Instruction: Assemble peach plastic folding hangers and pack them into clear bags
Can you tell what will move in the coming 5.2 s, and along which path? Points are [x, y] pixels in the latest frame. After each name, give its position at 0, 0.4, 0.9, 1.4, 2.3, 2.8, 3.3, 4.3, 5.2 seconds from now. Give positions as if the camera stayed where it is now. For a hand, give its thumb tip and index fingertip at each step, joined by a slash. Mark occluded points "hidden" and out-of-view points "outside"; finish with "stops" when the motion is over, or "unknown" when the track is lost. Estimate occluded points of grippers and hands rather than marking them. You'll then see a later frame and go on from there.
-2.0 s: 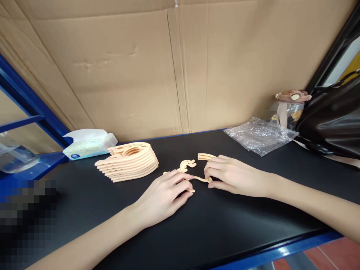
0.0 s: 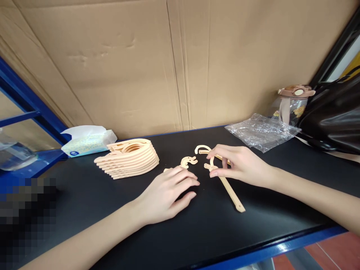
peach plastic hanger hook: [208, 149] [201, 156] [201, 160] [203, 161] [204, 154] [213, 156] [215, 155] [214, 157] [211, 156]
long peach hanger arm: [229, 189] [231, 192] [230, 193] [197, 197] [195, 196] [188, 190] [190, 191] [193, 188] [196, 191]
left hand: [193, 193]/[200, 187] outside/[245, 218] outside/[245, 213] [199, 197]/[192, 197] [193, 196]/[197, 197] [185, 192]/[199, 180] [190, 191]/[199, 182] [194, 191]/[198, 183] [195, 194]/[200, 185]
right hand: [210, 177]/[210, 163] [204, 182]/[203, 169] [202, 184]/[201, 172] [207, 186]/[202, 172] [207, 180]/[203, 174] [206, 173]/[199, 164] [207, 175]/[202, 173] [207, 175]/[207, 176] [207, 179]/[206, 180]

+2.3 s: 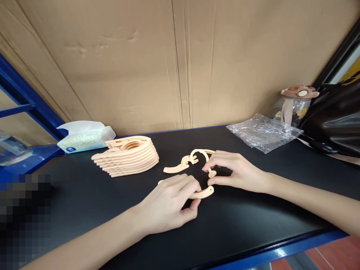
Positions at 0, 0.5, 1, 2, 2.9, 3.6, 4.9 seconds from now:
peach plastic hanger hook: [204, 153] [214, 156] [215, 154] [214, 156] [212, 156] [214, 154] [214, 158]
long peach hanger arm: [194, 195] [187, 189] [189, 191] [192, 188] [195, 191] [195, 189] [187, 191]
left hand: [195, 197]/[198, 198] [186, 192]/[201, 180] [191, 192]/[201, 183] [195, 192]/[199, 183] [196, 195]/[202, 186] [196, 193]/[202, 183] [196, 191]/[190, 195]
right hand: [209, 181]/[205, 174] [209, 174]/[202, 164] [210, 175]/[205, 173] [210, 176]/[210, 176] [210, 179]/[208, 181] [208, 176]/[208, 179] [205, 178]/[208, 182]

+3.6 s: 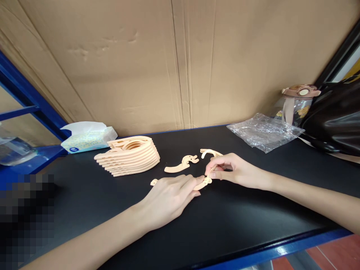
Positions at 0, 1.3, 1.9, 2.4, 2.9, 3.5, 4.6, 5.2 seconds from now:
peach plastic hanger hook: [214, 154] [214, 157] [205, 161] [191, 153] [189, 150] [187, 151] [192, 155] [195, 160]
long peach hanger arm: [195, 188] [188, 190] [179, 213] [165, 208] [165, 205] [164, 205] [166, 209] [167, 211]
long peach hanger arm: [207, 151] [207, 151] [207, 151] [221, 156] [219, 155] [212, 165] [206, 179] [206, 181]
left hand: [197, 191]/[202, 182] [197, 190]/[191, 194] [206, 197]/[204, 202] [198, 180]/[202, 177] [193, 173]/[200, 171] [190, 169]/[198, 168] [197, 174]/[195, 197] [197, 179]/[204, 177]
right hand: [208, 175]/[208, 178] [205, 177]/[208, 181] [204, 184]/[203, 190] [212, 157]/[206, 150] [215, 153]/[216, 155] [213, 161]/[213, 168] [208, 183]/[208, 179] [207, 184]/[210, 180]

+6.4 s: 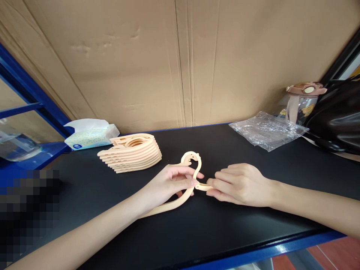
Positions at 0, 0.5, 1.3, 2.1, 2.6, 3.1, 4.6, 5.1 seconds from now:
peach plastic hanger hook: [199, 158] [202, 159] [203, 160] [207, 161] [205, 160] [202, 160] [216, 160] [216, 155]
long peach hanger arm: [168, 206] [175, 205] [179, 204] [151, 191] [151, 189] [197, 193] [216, 174] [213, 171]
long peach hanger arm: [207, 188] [212, 189] [213, 188] [215, 175] [210, 165] [209, 164] [210, 153] [218, 150]
short notched peach hanger end piece: [183, 163] [183, 163] [183, 163] [183, 163] [183, 163] [183, 163] [187, 160] [190, 164]
left hand: [200, 181]/[205, 179] [202, 180]/[207, 186] [201, 182]/[200, 202] [200, 189]/[190, 194] [200, 189]/[190, 195] [203, 200]/[193, 198] [189, 177]/[193, 168] [175, 172]/[196, 165]
right hand: [210, 191]/[215, 186] [209, 192]/[224, 189] [208, 191]/[224, 189] [211, 183]/[216, 174] [213, 179]/[205, 172] [210, 176]/[209, 172] [214, 164]/[213, 161] [215, 173]/[215, 176]

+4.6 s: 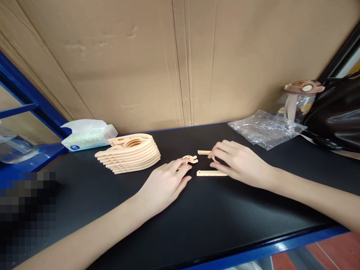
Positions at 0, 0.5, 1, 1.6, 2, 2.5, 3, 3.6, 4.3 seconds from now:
peach plastic hanger hook: [214, 159] [214, 154] [214, 149] [212, 151] [213, 153] [208, 158] [208, 158] [209, 160] [207, 162]
long peach hanger arm: [215, 173] [212, 170] [213, 168] [212, 174] [212, 178] [211, 182] [209, 182] [207, 183] [207, 185]
long peach hanger arm: [209, 152] [217, 149] [218, 142] [216, 142] [216, 145] [213, 150] [213, 149] [213, 153] [213, 154]
short notched peach hanger end piece: [185, 160] [189, 163] [189, 170] [190, 179] [192, 180] [191, 189] [191, 186] [193, 186] [195, 188]
left hand: [187, 176]/[191, 167] [174, 172]/[194, 164] [190, 174]/[188, 169] [190, 181]/[185, 189] [193, 183]/[188, 190] [204, 194]/[189, 192] [203, 192]/[186, 191] [199, 189]/[182, 188] [196, 190]/[184, 190]
right hand: [213, 163]/[212, 160] [214, 172]/[214, 175] [217, 171]/[217, 174] [211, 178]/[214, 178] [210, 181]/[214, 180] [207, 187]/[211, 185] [209, 186]/[203, 183] [209, 187]/[203, 185] [208, 188]/[204, 189]

